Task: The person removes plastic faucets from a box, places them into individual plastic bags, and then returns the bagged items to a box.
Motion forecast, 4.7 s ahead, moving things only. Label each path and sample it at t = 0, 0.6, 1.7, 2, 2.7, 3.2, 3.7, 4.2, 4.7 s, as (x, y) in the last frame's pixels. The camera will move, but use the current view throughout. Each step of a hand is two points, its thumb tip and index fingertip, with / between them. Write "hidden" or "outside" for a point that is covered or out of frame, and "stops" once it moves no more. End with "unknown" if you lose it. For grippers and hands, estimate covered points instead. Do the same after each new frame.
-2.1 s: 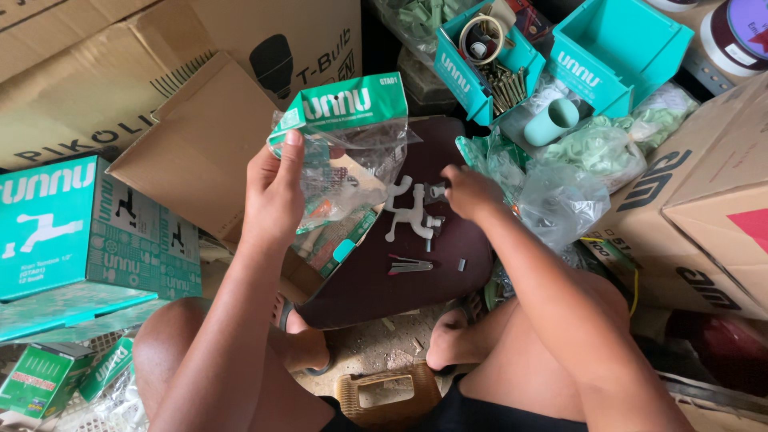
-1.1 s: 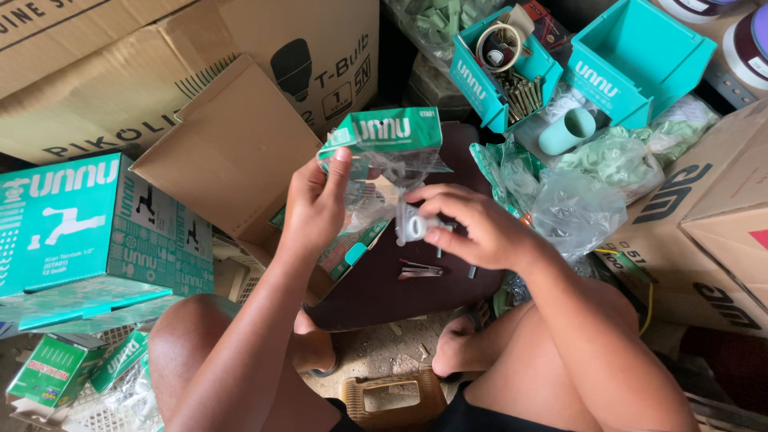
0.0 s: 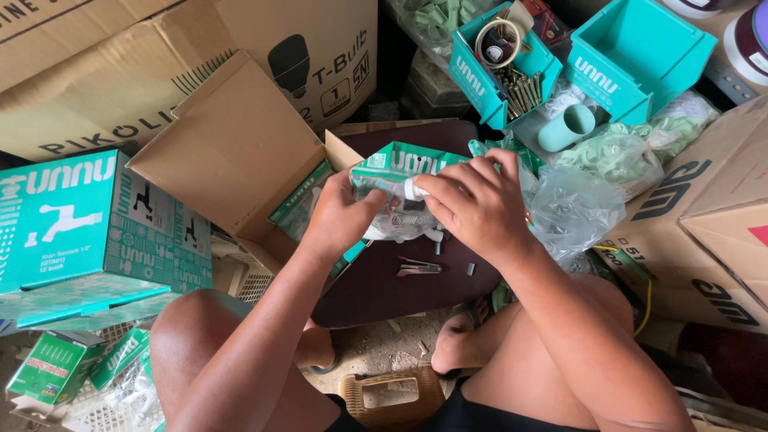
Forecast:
clear faucet bag with folded green header: (402, 194) (411, 197) (408, 193) (406, 191) (398, 180) (395, 169) (401, 157) (401, 149) (385, 179)
left hand: (384, 195)/(390, 189) (378, 203)/(395, 197) (376, 199)/(401, 195) (376, 193)/(399, 188) (372, 181)/(381, 182) (353, 172)/(367, 166) (341, 181)/(357, 165) (344, 164)/(324, 113) (361, 160)/(374, 163)
right hand: (425, 182)/(417, 178) (402, 199)/(397, 200) (386, 228)/(396, 199) (407, 223)/(422, 195) (430, 188)/(437, 149) (445, 165)/(440, 153) (465, 158)/(455, 159) (462, 153)/(478, 116) (438, 159)/(433, 135)

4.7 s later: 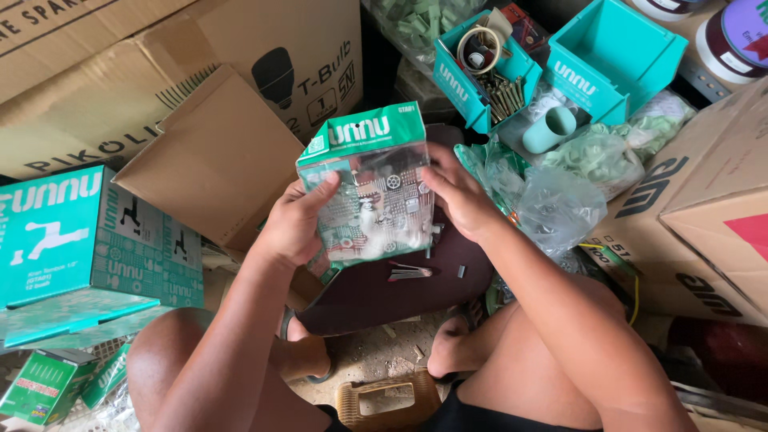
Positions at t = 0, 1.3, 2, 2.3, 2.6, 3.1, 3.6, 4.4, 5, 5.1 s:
clear faucet bag with folded green header: (370, 186) (484, 171) (501, 177) stops
open teal cardboard box with brown interior: (278, 222) (278, 222) (291, 222) (292, 216) (284, 217) (278, 200) (279, 198) (284, 206) (280, 212) (280, 212)
clear printed bag with green header: hidden hidden hidden hidden hidden hidden hidden (272, 185) (296, 151) (311, 150)
clear printed bag with green header: hidden hidden hidden hidden hidden hidden hidden (269, 189) (291, 160) (302, 159)
left hand: (343, 168)/(356, 171) (287, 160)/(296, 157) (294, 209)/(285, 205) (292, 206)/(291, 210) (286, 203)/(286, 207) (293, 193)/(289, 188) (290, 195)/(290, 194) (253, 172)/(235, 161) (237, 149)/(222, 162) (244, 149)/(232, 159)
right hand: (420, 165)/(416, 142) (516, 147)/(570, 125) (439, 202)/(443, 191) (416, 221)/(418, 214) (406, 231)/(407, 218) (370, 202)/(380, 191) (370, 206)/(382, 213) (370, 206)/(380, 213) (372, 190)/(387, 137) (369, 178)/(368, 159)

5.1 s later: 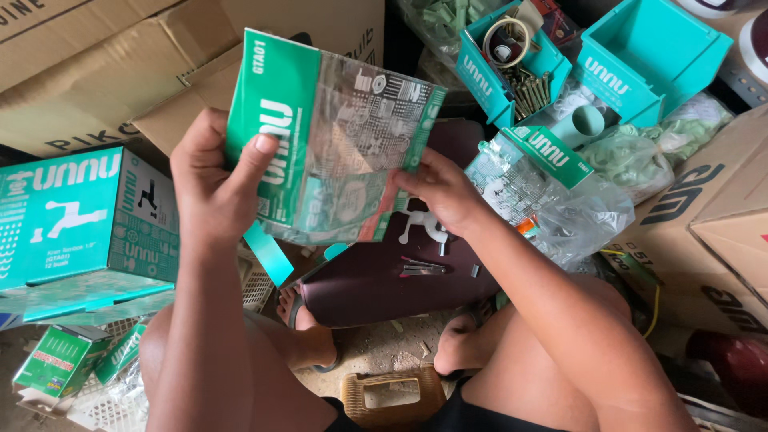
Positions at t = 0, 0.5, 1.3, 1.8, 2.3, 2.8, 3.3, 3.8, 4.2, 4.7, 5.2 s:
clear printed bag with green header: (332, 139) (363, 120) (360, 139) (359, 145) (367, 246) (405, 178) (456, 239) (450, 231) (436, 235) (415, 229) (417, 239)
clear printed bag with green header: (324, 149) (256, 190) (267, 189) (276, 188) stops
left hand: (266, 136)/(253, 146) (220, 151)/(201, 163) (299, 137)/(312, 143) (317, 146)/(325, 149) (319, 183)/(334, 202) (376, 167)/(350, 193) (431, 217)/(418, 240) (413, 230)/(402, 239) (412, 226)/(402, 244) (395, 217)/(382, 246) (379, 227)/(371, 233)
right hand: (390, 171)/(389, 151) (412, 144)/(414, 150) (422, 152)/(421, 156) (431, 154)/(436, 156) (395, 207)/(389, 206) (446, 150)/(494, 99) (433, 201)/(432, 193) (431, 214)/(428, 193) (415, 216)/(415, 200) (401, 204)/(402, 203) (437, 161)/(441, 160)

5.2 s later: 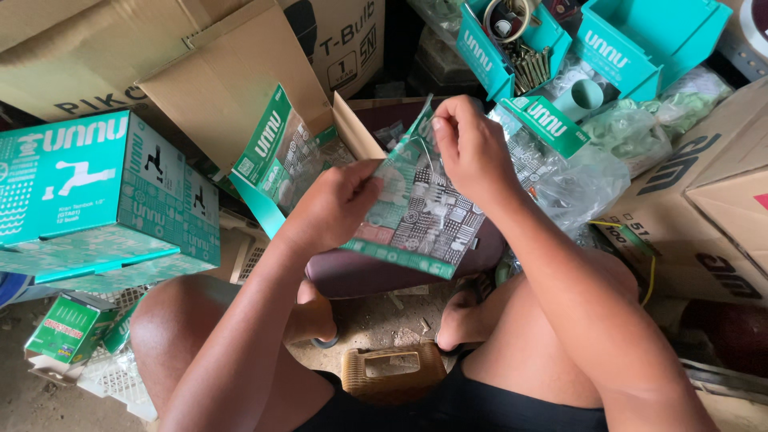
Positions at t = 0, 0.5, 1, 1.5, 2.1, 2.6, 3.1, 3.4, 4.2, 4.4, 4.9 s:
clear printed bag with green header: (418, 198) (387, 163) (370, 156) (371, 137) (373, 117) (366, 137) (379, 186) (381, 215) (330, 123) (329, 126) (319, 116)
white plastic faucet: hidden hidden hidden hidden (406, 165) (406, 165) (406, 165) (406, 165) (406, 165) (405, 163) (436, 134)
left hand: (381, 185)/(373, 193) (386, 148)/(359, 155) (396, 140)/(349, 123) (353, 156)/(327, 117) (356, 131)/(317, 115) (342, 150)/(313, 133) (358, 161)/(276, 56) (378, 197)/(367, 178) (313, 121)/(307, 128) (310, 123)/(305, 140) (317, 116)/(320, 121)
right hand: (438, 121)/(441, 120) (378, 171)/(409, 123) (391, 138)/(394, 137) (417, 113)/(416, 116) (402, 134)/(411, 128) (427, 119)/(432, 121) (421, 135)/(423, 132) (396, 156)/(396, 113) (418, 194)/(423, 188) (417, 183)/(422, 186) (465, 122)/(457, 118)

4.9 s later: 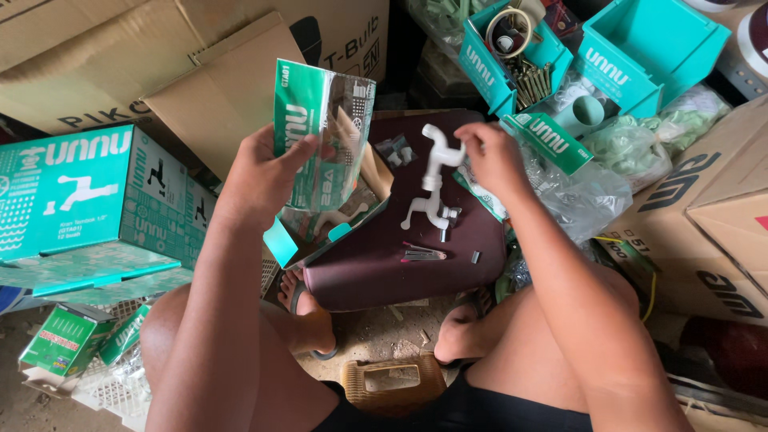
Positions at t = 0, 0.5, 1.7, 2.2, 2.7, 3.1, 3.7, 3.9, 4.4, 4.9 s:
clear printed bag with green header: (323, 136) (343, 128) (339, 106) (399, 150) (393, 139) (385, 131) (382, 129) (377, 133) (368, 121) (390, 126)
white plastic faucet: (440, 155) (452, 161) (408, 193) (459, 142) (449, 150) (434, 148) (418, 160) (429, 165) (442, 178) (435, 159)
left hand: (321, 136)/(324, 140) (338, 130)/(343, 131) (334, 112)/(342, 117) (393, 146)/(405, 168) (404, 172)/(374, 140) (365, 159)/(348, 125) (370, 148)/(358, 128) (381, 158)/(373, 145) (395, 165)/(398, 141) (400, 172)/(412, 150)
right hand: (466, 137)/(458, 133) (495, 113)/(478, 112) (387, 208)/(385, 194) (402, 161)/(435, 135) (413, 163)/(425, 146) (412, 169)/(423, 152) (409, 195)/(421, 173) (422, 186)/(428, 173) (441, 175)/(436, 168) (427, 153)/(423, 153)

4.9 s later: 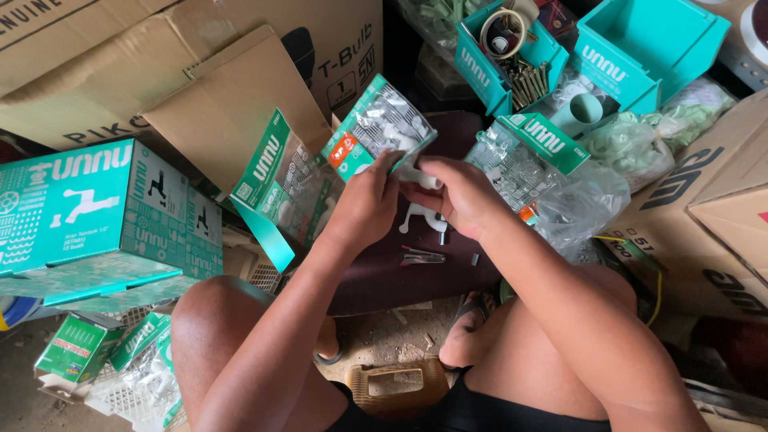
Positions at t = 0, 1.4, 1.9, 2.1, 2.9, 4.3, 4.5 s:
clear printed bag with green header: (379, 132) (403, 158) (392, 171) (386, 175) (399, 201) (427, 144) (423, 150)
white plastic faucet: (408, 166) (424, 162) (399, 177) (396, 181) (402, 206) (422, 191) (411, 193)
small clear packet of faucet fittings: hidden hidden (448, 216) (448, 216) (444, 181) hidden hidden
left hand: (390, 177)/(402, 155) (394, 153)/(413, 142) (372, 172)/(369, 180) (370, 176)/(371, 179) (388, 198)/(390, 189) (378, 165)/(381, 169) (366, 149)/(376, 165)
right hand: (417, 157)/(414, 158) (432, 179)/(441, 178) (430, 178)/(432, 189) (444, 184)/(445, 185) (452, 186)/(457, 182) (465, 150)/(457, 142) (467, 150)/(460, 143)

